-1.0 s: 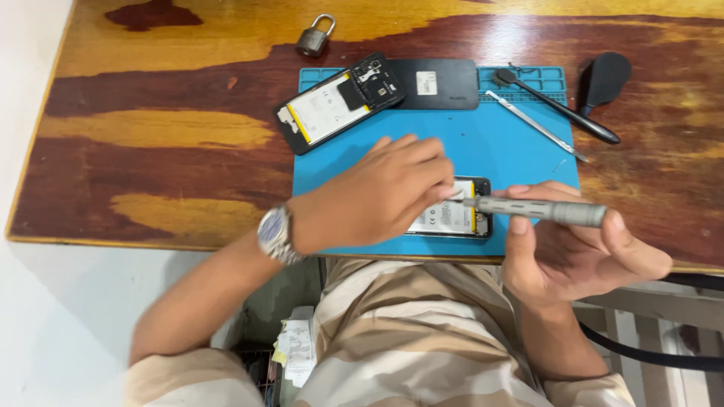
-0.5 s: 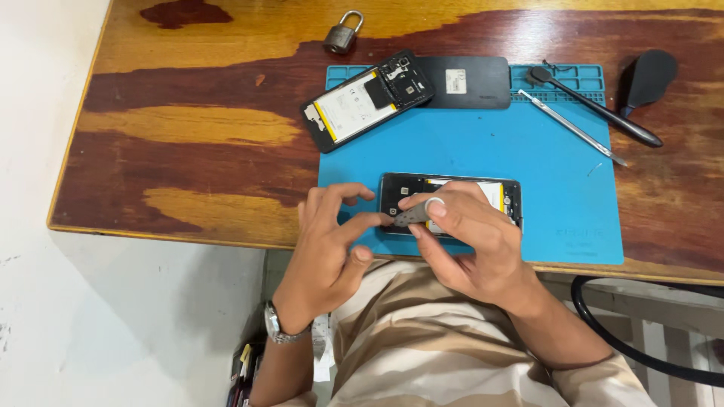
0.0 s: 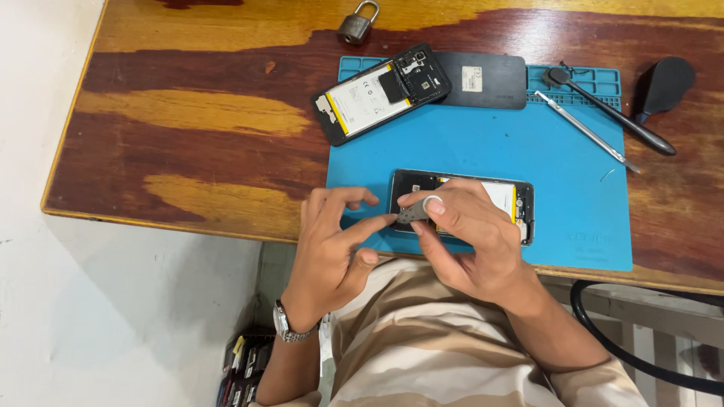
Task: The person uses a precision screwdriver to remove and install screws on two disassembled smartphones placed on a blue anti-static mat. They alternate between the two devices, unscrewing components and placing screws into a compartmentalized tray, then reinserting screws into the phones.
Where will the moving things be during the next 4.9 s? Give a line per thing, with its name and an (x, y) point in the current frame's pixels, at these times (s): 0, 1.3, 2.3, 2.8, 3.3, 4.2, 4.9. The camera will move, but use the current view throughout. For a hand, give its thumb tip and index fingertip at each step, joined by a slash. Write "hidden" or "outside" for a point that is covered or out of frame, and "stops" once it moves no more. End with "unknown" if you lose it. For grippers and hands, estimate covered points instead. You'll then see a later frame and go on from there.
silver precision screwdriver: (416, 210) hidden (549, 220) (508, 216) (498, 207) (476, 173) (517, 179)
left hand: (386, 246)/(392, 213) (506, 139)/(501, 133) (420, 188)/(428, 187) (404, 189)/(410, 198) (412, 189)/(414, 196) (408, 190)/(405, 168) (417, 177)/(417, 173)
right hand: (414, 220)/(432, 204) (403, 233)/(419, 215) (532, 219)/(642, 239) (489, 217)/(602, 227) (480, 210)/(574, 217) (466, 184)/(520, 169) (504, 185)/(575, 187)

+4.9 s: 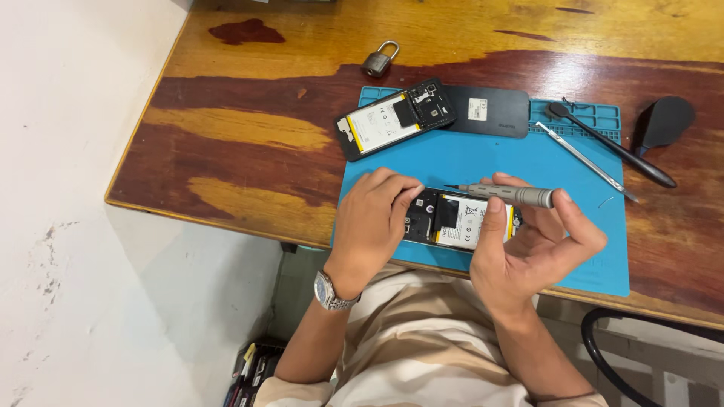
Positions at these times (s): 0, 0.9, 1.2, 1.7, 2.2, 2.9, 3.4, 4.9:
silver precision screwdriver: (503, 193) (478, 209) (472, 207) (474, 206) (442, 191) (458, 190) (482, 197) (450, 212)
left hand: (417, 189)/(417, 186) (407, 181)/(405, 192) (408, 184)/(408, 192) (409, 185)/(410, 190) (402, 192)/(409, 184) (408, 197)/(404, 184) (400, 176)/(389, 179) (390, 174)/(390, 196)
right hand: (494, 199)/(554, 201) (469, 216)/(531, 217) (463, 215)/(523, 213) (464, 213)/(523, 211) (438, 199)/(469, 184) (451, 201)/(493, 189) (471, 206)/(529, 201) (443, 219)/(500, 221)

